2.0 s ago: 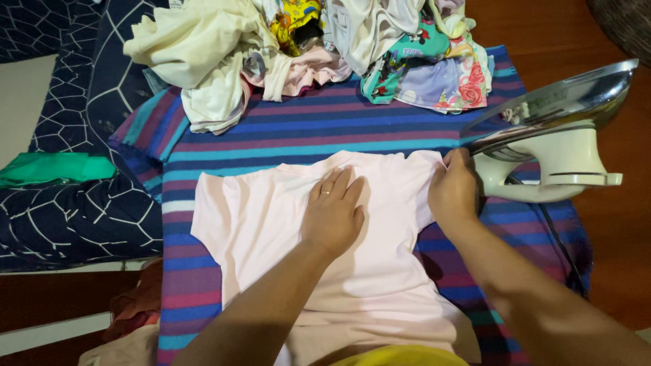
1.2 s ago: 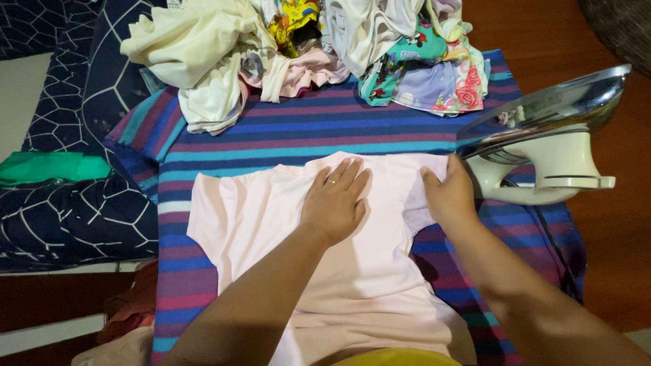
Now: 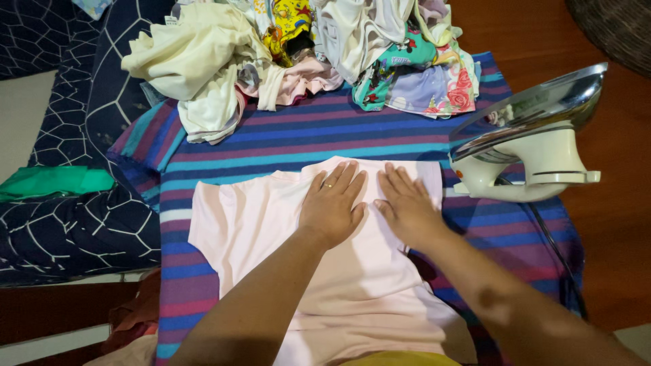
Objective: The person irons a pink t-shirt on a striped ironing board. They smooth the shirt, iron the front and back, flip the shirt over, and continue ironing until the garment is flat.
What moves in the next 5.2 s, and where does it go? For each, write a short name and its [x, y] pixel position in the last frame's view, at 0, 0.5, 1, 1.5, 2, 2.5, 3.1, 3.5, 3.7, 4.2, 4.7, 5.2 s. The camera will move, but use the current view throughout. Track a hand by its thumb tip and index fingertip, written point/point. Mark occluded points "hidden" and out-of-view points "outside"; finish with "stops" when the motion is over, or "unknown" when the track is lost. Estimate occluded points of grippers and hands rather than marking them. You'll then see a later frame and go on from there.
pink t-shirt: [339, 266] [336, 266] [331, 265] [331, 265] [331, 265] [331, 265] [331, 265] [331, 265] [314, 265] [308, 274] [317, 271] [311, 273]
cream and chrome clothes iron: [528, 139] [528, 139] [521, 137] [475, 176] [428, 203] [418, 184] [434, 221] [396, 193] [389, 197] [351, 202] [313, 201] [292, 202]
left hand: [363, 207]/[362, 173] [361, 207]/[361, 174] [360, 206]/[360, 173] [360, 206]/[360, 173] [360, 206]/[359, 173] [359, 207]/[358, 174] [340, 200]/[353, 182] [235, 199]/[227, 178] [221, 205]/[204, 183] [198, 202]/[195, 195] [183, 189]/[176, 197] [186, 187]/[179, 193]
right hand: [380, 202]/[384, 169] [415, 234]/[411, 202] [496, 189]/[523, 179] [479, 152]/[481, 158] [420, 169]/[436, 165] [409, 149]/[427, 140] [421, 201]/[434, 179] [377, 177]/[385, 154] [375, 187]/[378, 163] [331, 193]/[337, 168] [292, 188]/[302, 163] [266, 190]/[280, 163]

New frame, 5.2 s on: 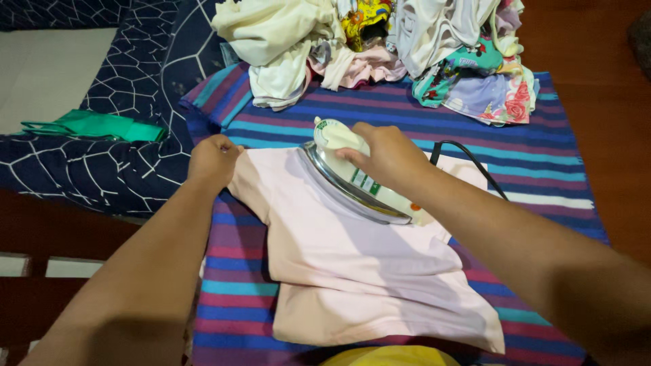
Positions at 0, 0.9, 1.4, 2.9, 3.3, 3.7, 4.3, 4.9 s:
cream and chrome clothes iron: [359, 176] [345, 177] [333, 182] [338, 174] [291, 173] [287, 189] [395, 181] [392, 179]
left hand: [242, 149]/[233, 155] [245, 175]/[250, 165] [233, 183]/[231, 171] [235, 159]/[231, 161] [217, 167]/[215, 162] [209, 180]/[208, 176] [273, 178]/[276, 170] [275, 181]/[263, 152]
right hand: [337, 160]/[350, 139] [322, 157]/[337, 136] [310, 175]/[317, 148] [315, 162]/[328, 137] [260, 162]/[270, 140] [266, 187]/[271, 157] [376, 172]/[383, 148] [375, 168]/[385, 146]

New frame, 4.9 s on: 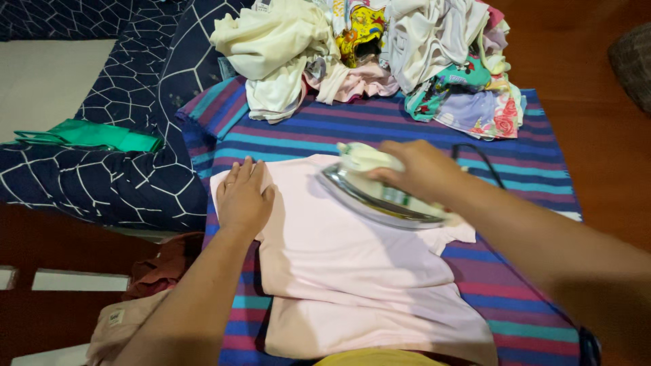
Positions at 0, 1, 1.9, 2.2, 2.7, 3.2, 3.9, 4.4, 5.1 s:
cream and chrome clothes iron: [384, 189] [456, 185] [468, 174] [483, 204] [455, 190] [400, 189] [348, 183] [361, 192] [518, 186]
left hand: [270, 190]/[258, 161] [259, 187]/[252, 163] [258, 187]/[250, 163] [257, 187]/[250, 162] [256, 186]/[249, 162] [255, 188]/[248, 163] [230, 177]/[217, 172] [243, 184]/[243, 167] [256, 187]/[259, 166]
right hand: [367, 178]/[378, 157] [438, 165]/[453, 150] [454, 144]/[475, 135] [466, 175]/[482, 170] [435, 177]/[448, 154] [386, 189]/[391, 166] [329, 178]/[340, 153] [346, 190]/[354, 167] [504, 159]/[529, 155]

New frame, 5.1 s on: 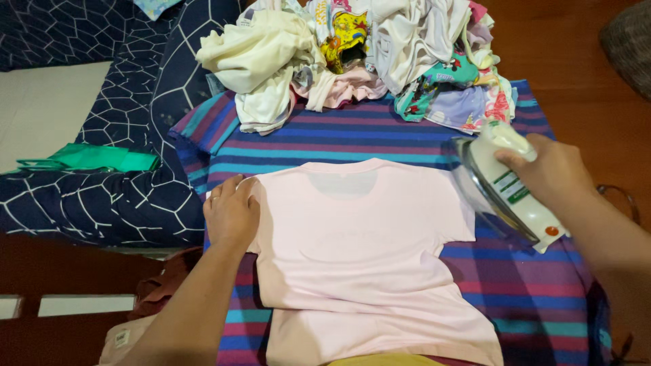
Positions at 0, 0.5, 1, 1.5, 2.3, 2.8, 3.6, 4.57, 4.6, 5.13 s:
pink t-shirt: [351, 257] [351, 257] [351, 257] [349, 255] [351, 237] [350, 195] [356, 202] [351, 214] stops
cream and chrome clothes iron: [506, 187] [523, 114] [561, 142] [563, 162] stops
left hand: [251, 200]/[253, 179] [250, 202]/[250, 180] [248, 200]/[249, 179] [248, 195]/[249, 178] [251, 141]/[246, 143] [256, 102]/[254, 103] [269, 212]/[254, 205] [269, 286]/[253, 269] [268, 286]/[253, 270] [343, 217]/[343, 184]
right hand: [497, 154]/[523, 149] [548, 99]/[560, 100] [567, 174]/[582, 165] [507, 211]/[519, 212] [427, 133]/[427, 130] [425, 83]/[428, 81] [444, 199]/[459, 197] [443, 264]/[453, 252] [444, 265]/[453, 253] [374, 206]/[370, 179]

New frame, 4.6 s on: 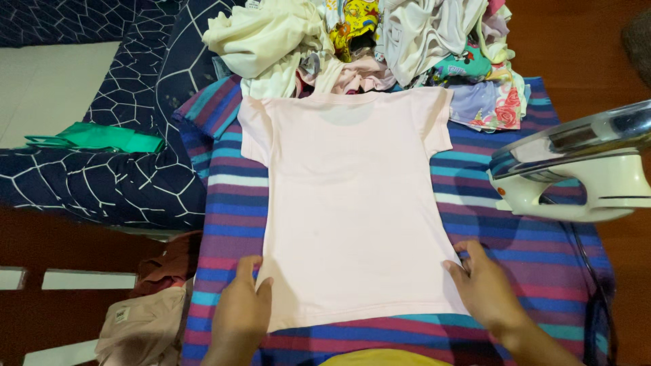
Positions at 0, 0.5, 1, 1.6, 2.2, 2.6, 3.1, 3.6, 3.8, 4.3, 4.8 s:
cream and chrome clothes iron: [577, 168] [577, 168] [577, 168] [577, 168] [582, 157] [504, 182] [415, 199] [416, 216] [391, 228] [330, 182] [324, 193]
left hand: [268, 277]/[253, 259] [345, 210]/[347, 177] [321, 205]/[306, 174] [323, 332]/[344, 293] [331, 241]/[323, 207] [330, 242]/[322, 209] [329, 241]/[321, 208] [315, 228]/[308, 202] [292, 203]/[286, 185] [269, 155]/[275, 149] [263, 190]/[252, 176]
right hand: [446, 264]/[456, 252] [378, 200]/[375, 174] [390, 201]/[396, 171] [411, 316]/[385, 283] [559, 187]/[564, 190] [513, 162]/[513, 166] [423, 172]/[436, 164] [415, 198]/[419, 183] [391, 217]/[397, 196] [326, 167]/[338, 154] [319, 183]/[329, 170]

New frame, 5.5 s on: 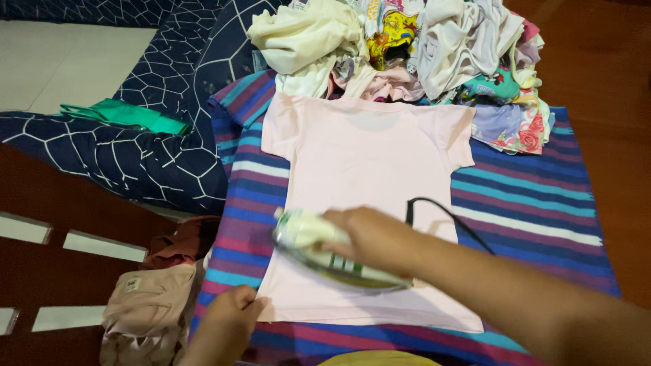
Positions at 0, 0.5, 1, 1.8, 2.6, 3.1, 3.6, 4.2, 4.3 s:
cream and chrome clothes iron: [341, 256] [417, 292] [465, 298] [426, 189] [433, 148] [404, 206] [359, 159] [391, 208] [386, 196]
left hand: [261, 303]/[252, 312] [286, 250]/[282, 233] [293, 238]/[283, 222] [289, 238]/[284, 223] [289, 238]/[286, 224] [288, 239]/[286, 225] [288, 240]/[287, 227] [299, 169]/[299, 155] [299, 156]/[301, 143]
right hand: [322, 252]/[319, 229] [418, 289]/[407, 257] [453, 295]/[446, 267] [426, 164]/[439, 125] [437, 118]/[453, 87] [396, 190]/[391, 151] [348, 138]/[349, 104] [386, 202]/[375, 161] [381, 187]/[376, 148]

